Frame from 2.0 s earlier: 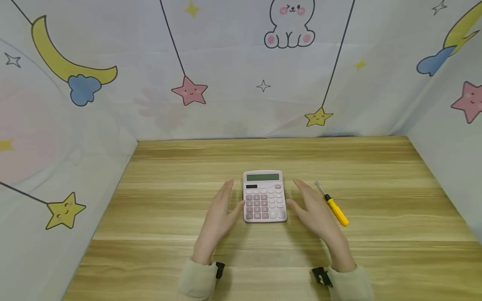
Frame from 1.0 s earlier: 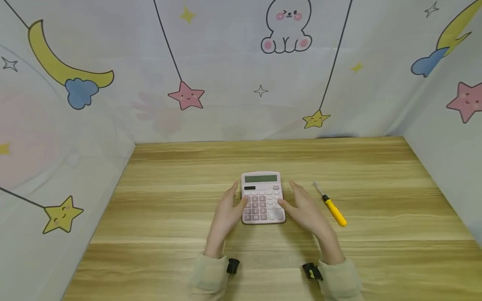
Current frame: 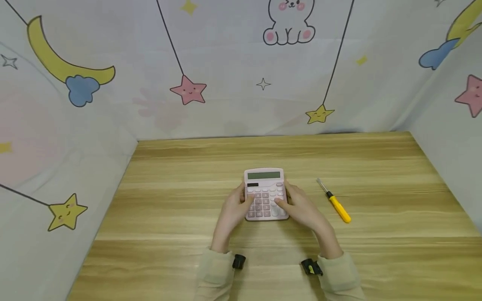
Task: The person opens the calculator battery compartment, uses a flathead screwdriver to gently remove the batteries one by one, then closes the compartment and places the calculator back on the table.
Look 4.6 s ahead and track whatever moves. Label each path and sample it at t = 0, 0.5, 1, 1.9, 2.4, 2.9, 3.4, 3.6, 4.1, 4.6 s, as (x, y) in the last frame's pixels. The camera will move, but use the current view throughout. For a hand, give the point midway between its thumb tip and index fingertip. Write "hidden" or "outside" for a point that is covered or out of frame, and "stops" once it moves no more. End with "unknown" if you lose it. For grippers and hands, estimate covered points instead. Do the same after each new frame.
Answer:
pink calculator: (266, 195) (266, 194) (266, 195) (267, 196) (266, 195) (267, 192) (267, 190) (268, 190) (267, 188) (267, 185)

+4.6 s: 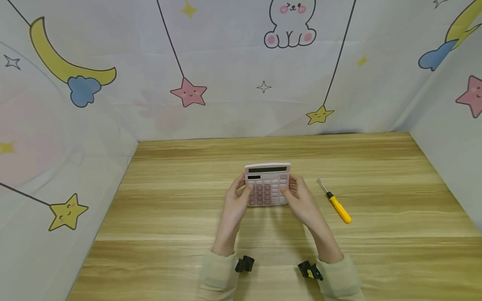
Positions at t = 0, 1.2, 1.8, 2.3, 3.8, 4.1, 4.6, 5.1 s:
pink calculator: (267, 185) (268, 182) (269, 181) (269, 184) (265, 192) stops
left hand: (244, 178) (243, 178) (242, 180) (243, 184) (243, 187) (244, 188) (248, 190) unknown
right hand: (279, 180) (284, 175) (285, 176) (284, 179) (278, 191) stops

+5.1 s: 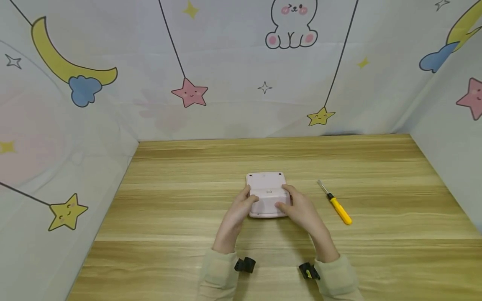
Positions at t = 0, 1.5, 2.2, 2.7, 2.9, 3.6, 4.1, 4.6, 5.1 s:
right hand: (276, 192) (275, 194) (269, 191) (263, 195) (262, 195) (261, 197) (262, 198) stops

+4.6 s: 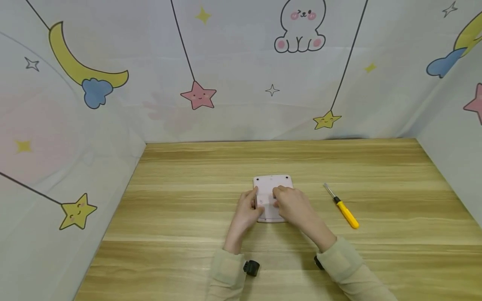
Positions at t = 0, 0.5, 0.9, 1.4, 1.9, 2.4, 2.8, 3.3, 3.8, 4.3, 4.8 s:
pink battery cover: hidden hidden hidden hidden (272, 202) (272, 203) (272, 203) (274, 203) (278, 204) (282, 208) (287, 214)
right hand: (271, 201) (272, 201) (271, 201) (270, 199) (271, 198) (271, 197) (271, 196) (272, 196) (274, 197) (279, 201) (283, 207)

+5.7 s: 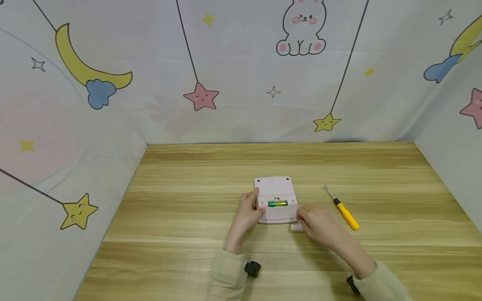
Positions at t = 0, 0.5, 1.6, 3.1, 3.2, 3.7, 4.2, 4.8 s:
pink battery cover: (297, 227) (303, 231) (305, 233) (309, 233) stops
right hand: (294, 220) (300, 223) (302, 225) (317, 210) (317, 209) (322, 205) (327, 201) (333, 202)

